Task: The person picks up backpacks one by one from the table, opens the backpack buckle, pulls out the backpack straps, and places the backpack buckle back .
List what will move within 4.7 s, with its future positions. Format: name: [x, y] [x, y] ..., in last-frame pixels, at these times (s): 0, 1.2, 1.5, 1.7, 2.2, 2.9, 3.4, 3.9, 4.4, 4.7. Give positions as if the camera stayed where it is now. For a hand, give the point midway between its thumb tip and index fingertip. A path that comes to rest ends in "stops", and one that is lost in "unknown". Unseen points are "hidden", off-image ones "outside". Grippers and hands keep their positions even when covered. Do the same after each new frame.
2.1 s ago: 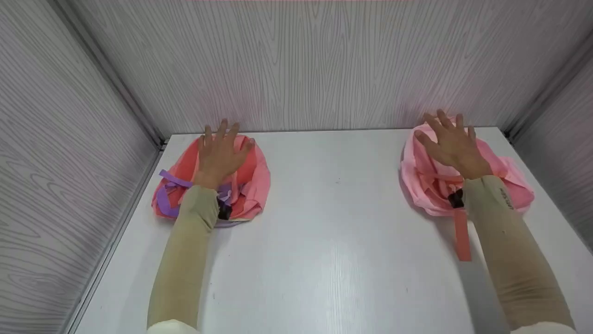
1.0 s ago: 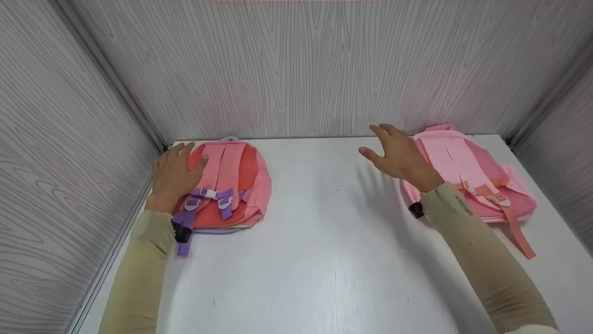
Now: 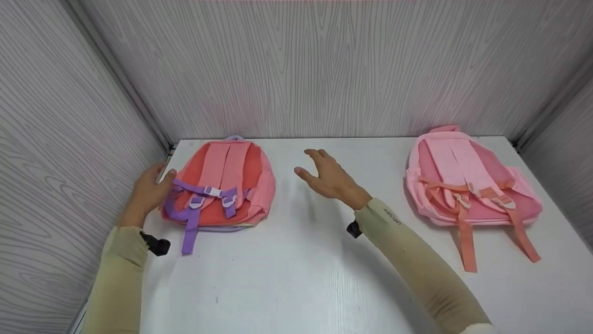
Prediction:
coral backpack with purple straps: [221, 185] [220, 184] [223, 184] [226, 185] [236, 188] [250, 192] [263, 196] [280, 197] [296, 199] [309, 201]
left hand: [167, 161] [166, 186] [170, 187] [172, 188] [184, 189] [198, 196] [211, 202] [228, 206] [244, 209] [257, 211]
right hand: [297, 155] [257, 190] [260, 190] [262, 190] [271, 193] [285, 197] [298, 203] [319, 204] [337, 209] [350, 211]

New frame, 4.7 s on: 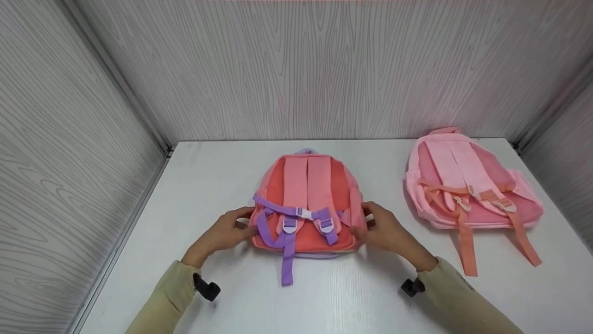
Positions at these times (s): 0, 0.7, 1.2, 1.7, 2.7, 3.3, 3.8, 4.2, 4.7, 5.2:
coral backpack with purple straps: [308, 204] [329, 206] [342, 207] stops
left hand: [255, 214] [276, 218] [287, 219] [281, 214] [309, 203] [332, 211] stops
right hand: [350, 214] [375, 220] [388, 221] [391, 211] [359, 205] [342, 214] [339, 217] [338, 216] [338, 215] [337, 210]

